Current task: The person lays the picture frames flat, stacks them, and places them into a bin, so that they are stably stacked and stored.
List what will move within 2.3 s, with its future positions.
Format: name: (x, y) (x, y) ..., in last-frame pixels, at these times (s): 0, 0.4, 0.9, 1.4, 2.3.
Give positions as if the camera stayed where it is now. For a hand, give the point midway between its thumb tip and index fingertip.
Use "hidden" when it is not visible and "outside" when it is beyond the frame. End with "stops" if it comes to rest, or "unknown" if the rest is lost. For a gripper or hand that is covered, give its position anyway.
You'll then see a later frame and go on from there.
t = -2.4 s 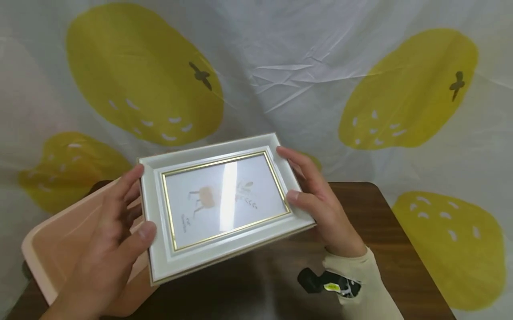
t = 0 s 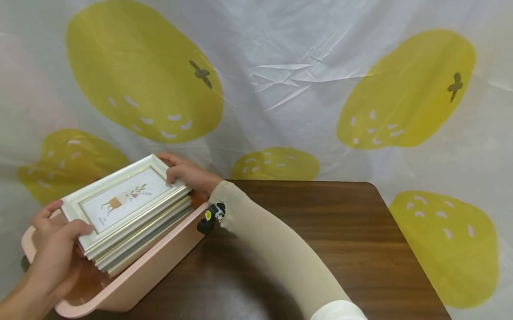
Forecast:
stack of white picture frames: (129, 207) (130, 209) (132, 213) (136, 216) (140, 222)
left hand: (93, 211) (98, 212) (106, 219) (110, 217) (105, 208)
right hand: (170, 168) (167, 173) (167, 179) (169, 181) (162, 172)

